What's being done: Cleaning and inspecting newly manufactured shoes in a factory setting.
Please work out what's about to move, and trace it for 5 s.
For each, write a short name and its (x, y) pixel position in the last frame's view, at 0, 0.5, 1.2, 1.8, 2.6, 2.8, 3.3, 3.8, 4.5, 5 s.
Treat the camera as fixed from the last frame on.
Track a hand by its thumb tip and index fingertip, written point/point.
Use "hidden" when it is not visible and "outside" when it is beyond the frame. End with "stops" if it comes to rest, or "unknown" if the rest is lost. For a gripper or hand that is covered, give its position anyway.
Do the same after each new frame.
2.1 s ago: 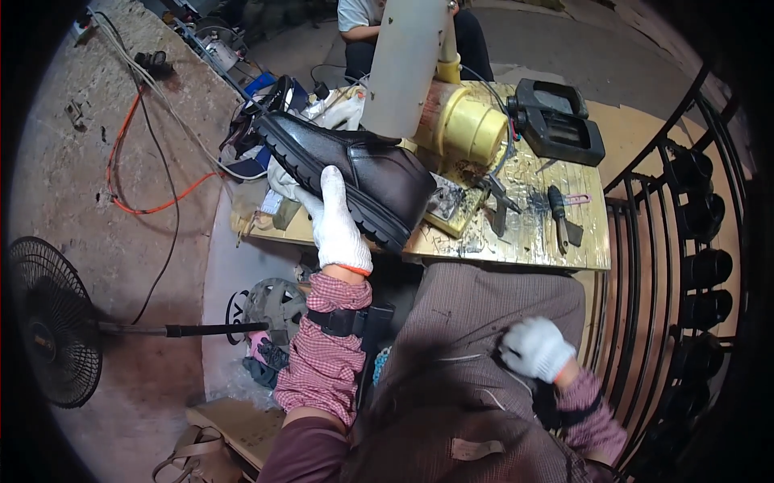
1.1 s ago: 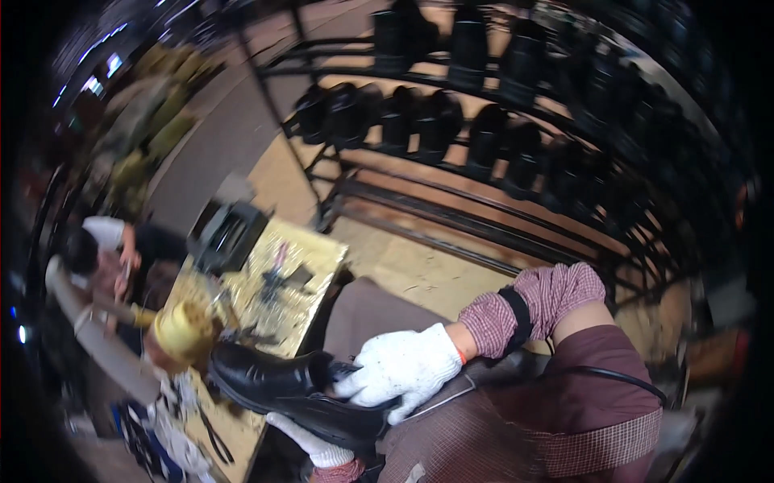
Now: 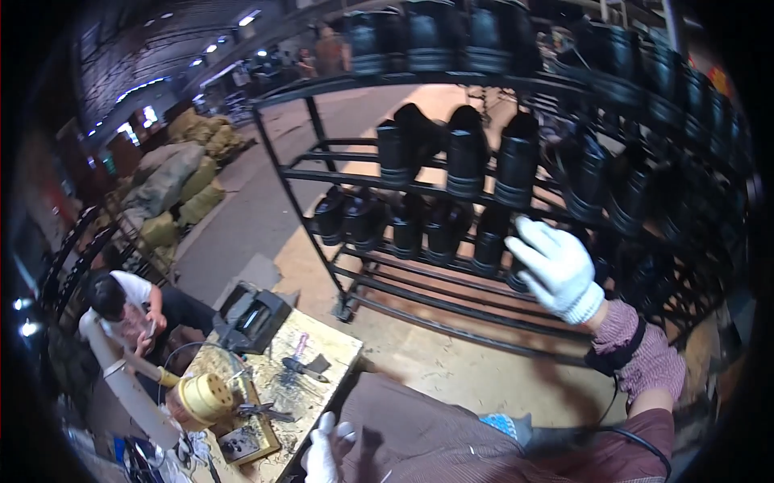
black leather shoe: (405, 142) (404, 146) (272, 470) (224, 463) (212, 480) (195, 462) (218, 469) (243, 476) (272, 469) (282, 467)
left hand: (329, 430)/(332, 418) (311, 452)/(324, 443) outside/(249, 469) outside/(206, 463) outside/(194, 474) (172, 466)/(180, 482) (188, 472)/outside outside outside/(254, 475) outside/(265, 472)
right hand: (530, 270)/(515, 239) (375, 159)/(389, 150) (384, 462)/(353, 443) (403, 439)/(382, 418) (411, 423)/(395, 405) (398, 428)/(382, 410) (294, 463)/(260, 456) (395, 460)/(391, 453) (401, 444)/(385, 436) (351, 477)/(308, 444)

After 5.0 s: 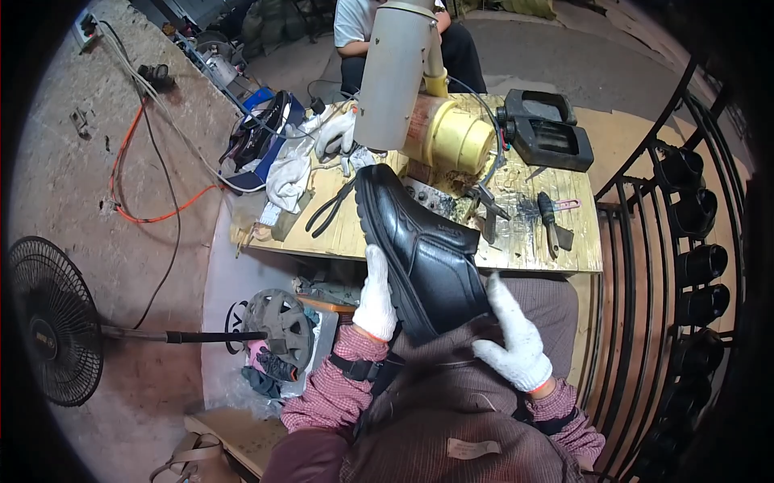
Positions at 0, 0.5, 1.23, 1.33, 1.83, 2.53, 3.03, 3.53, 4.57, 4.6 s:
black leather shoe: (420, 256) (384, 241) (393, 262) (422, 284) (746, 234) hidden hidden hidden hidden hidden
black leather shoe: hidden hidden hidden hidden hidden hidden (419, 273) (375, 202) (376, 243) (372, 240)
left hand: (364, 248)/(400, 242) (372, 221)/(404, 217) (368, 259)/(408, 256) (374, 302)/(426, 313) (525, 296)/(539, 270) (514, 305)/(526, 291) (375, 266)/(426, 253) (330, 202)/(366, 187) (327, 245)/(365, 223) (328, 236)/(365, 215)
right hand: (473, 346)/(493, 284) (529, 354)/(551, 310) (498, 367)/(499, 327) (486, 392)/(471, 366) (722, 279)/(739, 261) unknown

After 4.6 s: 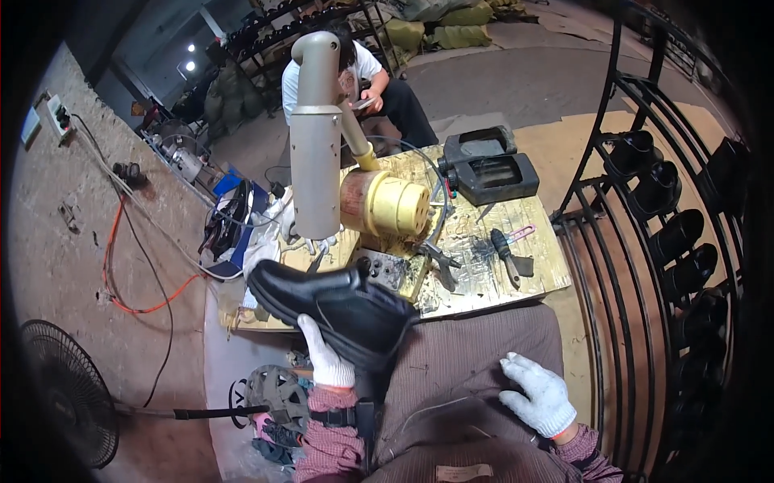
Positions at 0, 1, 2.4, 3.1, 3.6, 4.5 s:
black leather shoe: (335, 312) (324, 282) (316, 287) (384, 335) (357, 347) hidden
left hand: (299, 313)/(330, 288) (320, 289)/(301, 296) (311, 300)/(296, 310) (353, 352)/(380, 331) (348, 340)/(387, 327) (449, 332)/(453, 302)
right hand: (502, 398)/(507, 367) (385, 336)/(365, 312) (369, 338)/(348, 316) (496, 406)/(494, 388) (501, 405)/(502, 386) (694, 353)/(719, 346)

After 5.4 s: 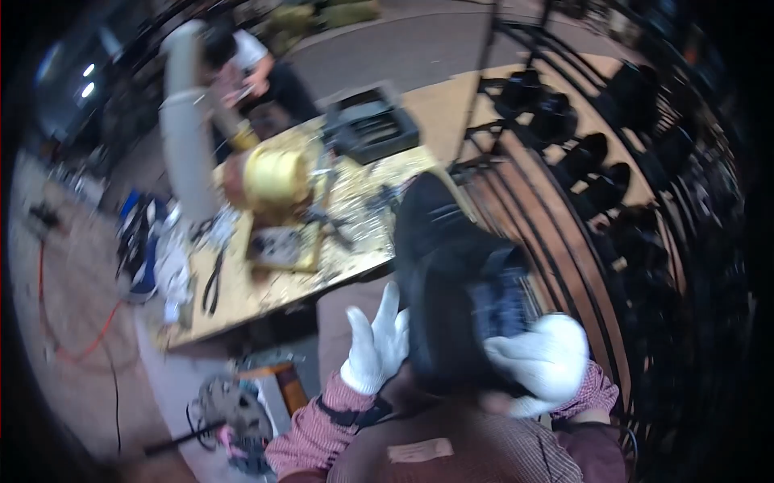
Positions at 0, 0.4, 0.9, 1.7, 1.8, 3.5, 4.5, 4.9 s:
black leather shoe: (457, 287) (255, 281) (227, 260) (200, 232) (199, 233) (212, 291) (242, 278) (246, 303)
left hand: (348, 304)/(403, 282) (214, 300)/(241, 269) (189, 277)/(212, 252) (178, 225)/(169, 247) (179, 224)/(170, 245) (186, 292)/(191, 303) (270, 268)/(268, 255) (260, 320)/(247, 292)
right hand: (484, 385)/(483, 348) (428, 354)/(423, 314) (446, 333)/(445, 296) (433, 331)/(430, 296) (431, 333)/(426, 298) (326, 337)/(316, 330) (451, 356)/(441, 333) (421, 346)/(408, 319)

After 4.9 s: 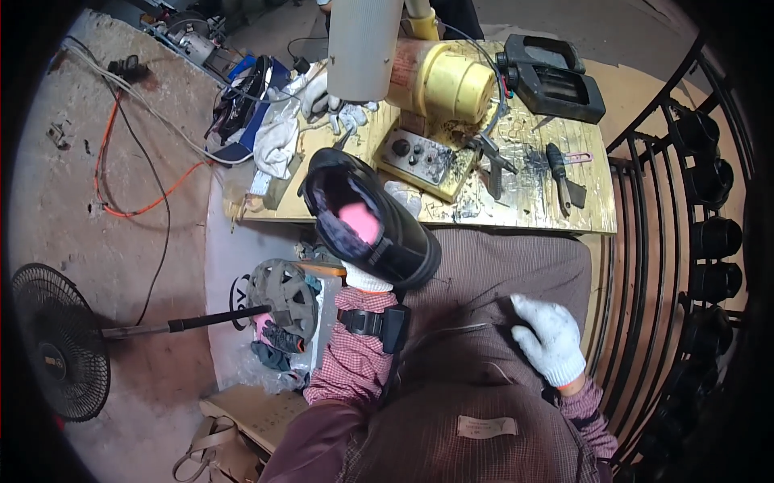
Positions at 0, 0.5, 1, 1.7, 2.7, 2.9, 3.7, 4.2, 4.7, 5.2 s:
black leather shoe: (369, 221) (362, 232) (353, 235) (380, 250) (414, 234) (460, 249) hidden hidden hidden hidden
black leather shoe: hidden hidden hidden hidden hidden hidden hidden (675, 405) (426, 251) (357, 163)
small dark brush tool: (559, 175) (559, 175) (548, 174) (483, 288) (560, 179) stops
left hand: (370, 239)/(365, 202) (300, 247)/(339, 203) (289, 257)/(327, 210) (319, 256)/(349, 217) (360, 252)/(398, 228) (398, 249)/(445, 226) (514, 271)/(546, 245) (528, 262)/(546, 238) (367, 245)/(437, 215) (319, 181)/(369, 151)
right hand: (515, 333)/(518, 301) (455, 355)/(439, 329) (543, 202)/(557, 166) (509, 299)/(498, 285) (552, 292)/(562, 252) (508, 361)/(500, 329) unknown

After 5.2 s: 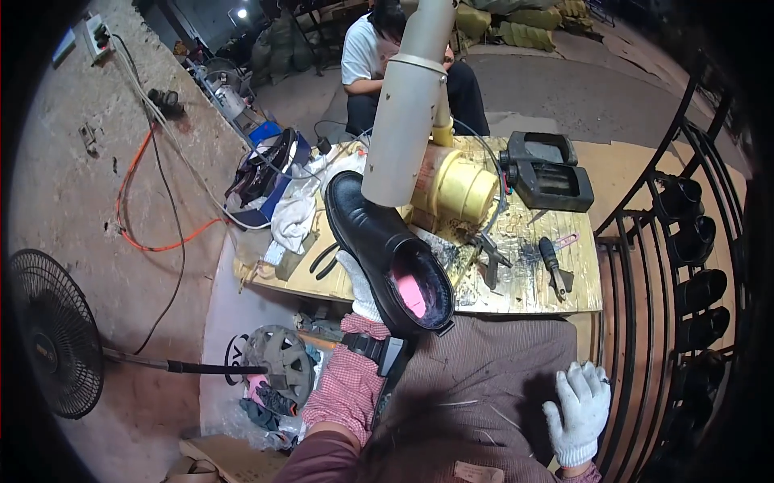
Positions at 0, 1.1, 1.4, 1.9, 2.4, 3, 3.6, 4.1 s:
black leather shoe: (387, 251) (445, 342) (446, 360) (362, 241) (368, 255) (396, 272) (441, 328) (652, 418)
left hand: (337, 256)/(384, 234) (406, 342)/(447, 341) (405, 347)/(443, 340) (327, 228)/(304, 235) (325, 213)/(304, 223) (379, 261)/(397, 247) (356, 324)/(416, 305) (538, 389)/(565, 358)
right hand: (544, 405)/(563, 377) (457, 460)/(423, 406) (622, 266)/(627, 237) (560, 389)/(576, 363) (530, 381)/(543, 349) (538, 401)/(550, 376) (493, 429)/(492, 394) outside

